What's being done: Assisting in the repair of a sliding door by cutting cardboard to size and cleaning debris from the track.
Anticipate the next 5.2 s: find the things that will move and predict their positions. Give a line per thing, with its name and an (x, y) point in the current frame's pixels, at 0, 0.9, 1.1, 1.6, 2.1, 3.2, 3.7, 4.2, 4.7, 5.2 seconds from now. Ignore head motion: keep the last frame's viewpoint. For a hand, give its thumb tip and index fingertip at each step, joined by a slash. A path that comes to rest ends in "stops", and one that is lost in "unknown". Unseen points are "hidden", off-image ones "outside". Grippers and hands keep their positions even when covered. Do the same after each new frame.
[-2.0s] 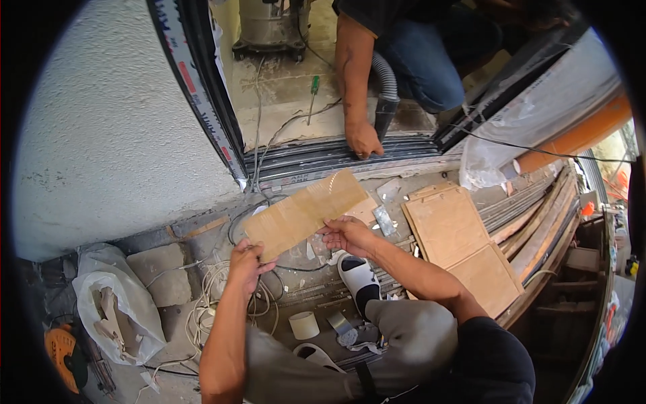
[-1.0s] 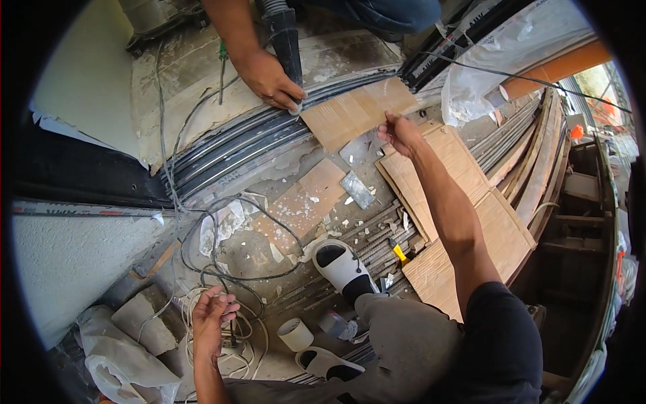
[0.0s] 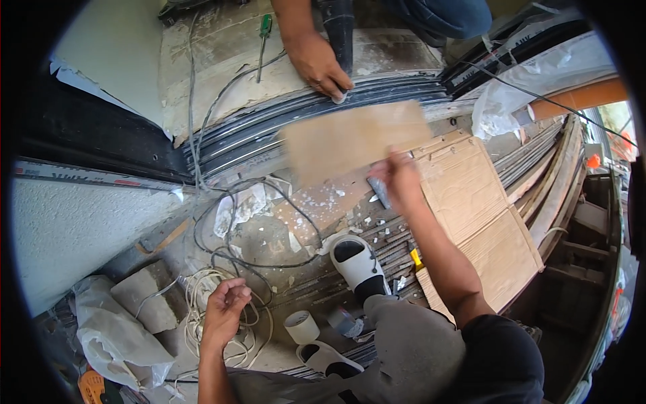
taped brown cardboard strip: (355, 141) (409, 106) (418, 122) (281, 147) (278, 133) (272, 131) (272, 131) (271, 131) (292, 196) (254, 226)
left hand: (248, 295)/(245, 284) (255, 294)/(251, 285) (255, 295)/(250, 287) (261, 303)/(253, 293) (260, 308)/(251, 297) (247, 245)/(250, 249) (224, 166)/(233, 174) (225, 165)/(235, 175) (234, 226)/(241, 231) (210, 238)/(210, 233)
right hand: (388, 148)/(378, 153) (436, 111)/(428, 113) (444, 129)/(434, 131) (302, 147)/(298, 159) (299, 135)/(296, 147) (294, 133)/(293, 148) (290, 134)/(287, 153) (290, 135)/(289, 153) (318, 221)/(312, 236) (395, 284)/(405, 273)

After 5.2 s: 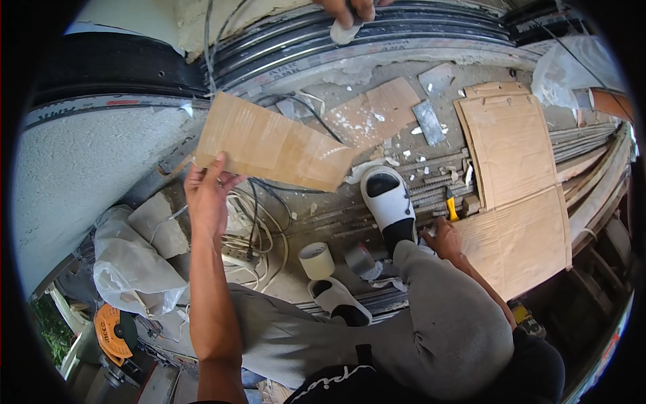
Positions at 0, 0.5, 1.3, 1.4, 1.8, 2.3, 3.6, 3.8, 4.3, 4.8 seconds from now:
taped brown cardboard strip: (273, 144) (306, 168) (299, 148) (307, 155) (318, 157) (320, 159) (323, 162) (290, 164) (200, 212) (198, 206)
grey and yellow utility knife: hidden hidden (423, 239) (433, 242) (393, 156) (335, 130) (352, 127) (369, 120) (303, 191) (205, 201)
left hand: (222, 157)/(223, 151) (248, 162)/(248, 151) (246, 145)/(244, 135) (264, 148)/(264, 137) (289, 144)/(279, 132) (301, 109)/(295, 107) (303, 112)/(303, 109) (260, 121)/(261, 117) (151, 202)/(144, 201) (166, 205)/(153, 207)
right hand: (424, 232)/(437, 222) (433, 227)/(441, 226) (421, 257)/(425, 250) (432, 262)/(438, 254) (408, 185)/(412, 167) (363, 159)/(361, 141) (367, 154)/(366, 127) (386, 150)/(378, 121) (334, 210)/(315, 182) (226, 215)/(211, 192)

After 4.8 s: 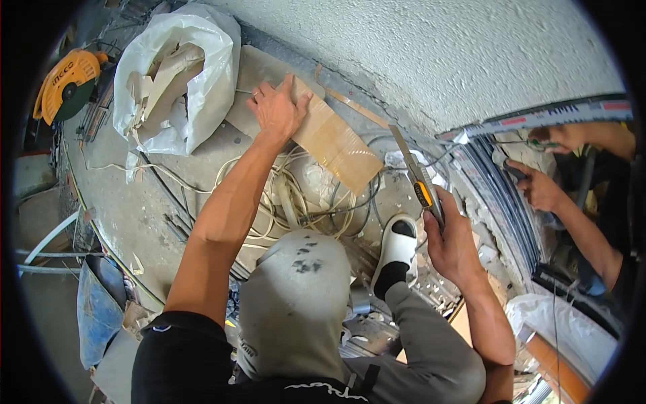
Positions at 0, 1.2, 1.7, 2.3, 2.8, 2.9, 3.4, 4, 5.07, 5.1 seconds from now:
taped brown cardboard strip: (325, 136) (327, 117) (327, 120) (332, 117) (334, 115) (329, 118) (335, 112) (330, 120) (367, 190) (370, 194)
grey and yellow utility knife: (421, 187) (319, 71) (315, 60) (317, 36) (302, 32) (298, 38) (320, 33) (383, 127) (404, 212) (409, 213)
left hand: (309, 95)/(294, 77) (308, 80)/(297, 65) (308, 80)/(298, 64) (310, 80)/(306, 66) (311, 80)/(307, 67) (309, 82)/(306, 69) (315, 78)/(311, 65) (308, 81)/(304, 69) (371, 128)/(373, 122) (379, 131)/(383, 126)
right hand: (432, 219)/(436, 194) (335, 82)/(329, 65) (331, 64)/(331, 62) (286, 34)/(291, 36) (304, 37)/(307, 32) (299, 41)/(304, 36) (288, 22)/(296, 24) (385, 140)/(394, 135) (399, 228)/(400, 219) (404, 226)/(408, 215)

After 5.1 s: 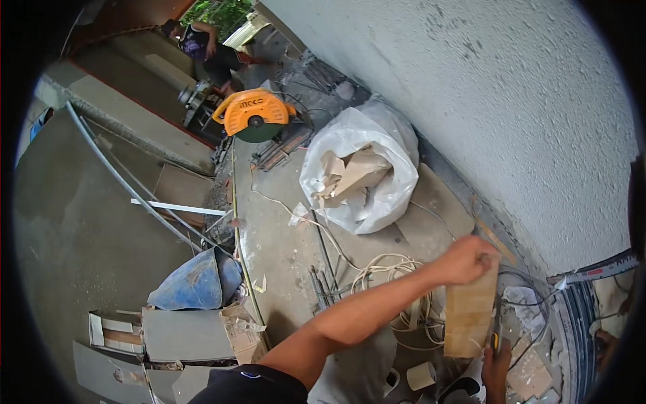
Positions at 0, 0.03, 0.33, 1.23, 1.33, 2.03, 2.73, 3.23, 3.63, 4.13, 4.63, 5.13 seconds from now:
taped brown cardboard strip: (471, 306) (472, 310) (495, 301) (509, 312) (510, 314) (513, 315) stops
grey and yellow utility knife: (497, 335) (500, 337) (517, 341) (525, 325) (527, 327) (529, 329) (533, 325) (536, 320) (533, 324) (535, 318) stops
left hand: (489, 259)/(493, 255) (494, 263)/(499, 259) (515, 276)/(520, 273) (524, 283)/(524, 279) (525, 283)/(525, 279) (528, 285)/(527, 278) (531, 287)/(532, 280) (532, 283)/(532, 278) (531, 284)/(532, 278) (533, 283)/(533, 277) (532, 286)/(532, 280) (531, 289)/(530, 285)
right hand: (486, 347)/(491, 341) (491, 347)/(498, 339) (506, 354)/(515, 347) (510, 361)/(538, 324) (513, 360)/(539, 324) (514, 364)/(541, 328) (519, 360)/(546, 323) (520, 356)/(547, 320) (518, 361)/(544, 323) (520, 355)/(546, 318) stops

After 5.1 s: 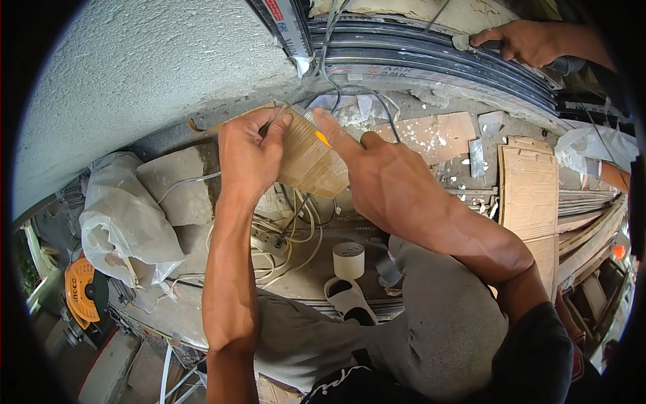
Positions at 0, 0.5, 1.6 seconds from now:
grey and yellow utility knife: (319, 130) (328, 140) (328, 141)
right hand: (365, 175)/(332, 114) (374, 185)/(343, 124) (371, 184)/(344, 125)

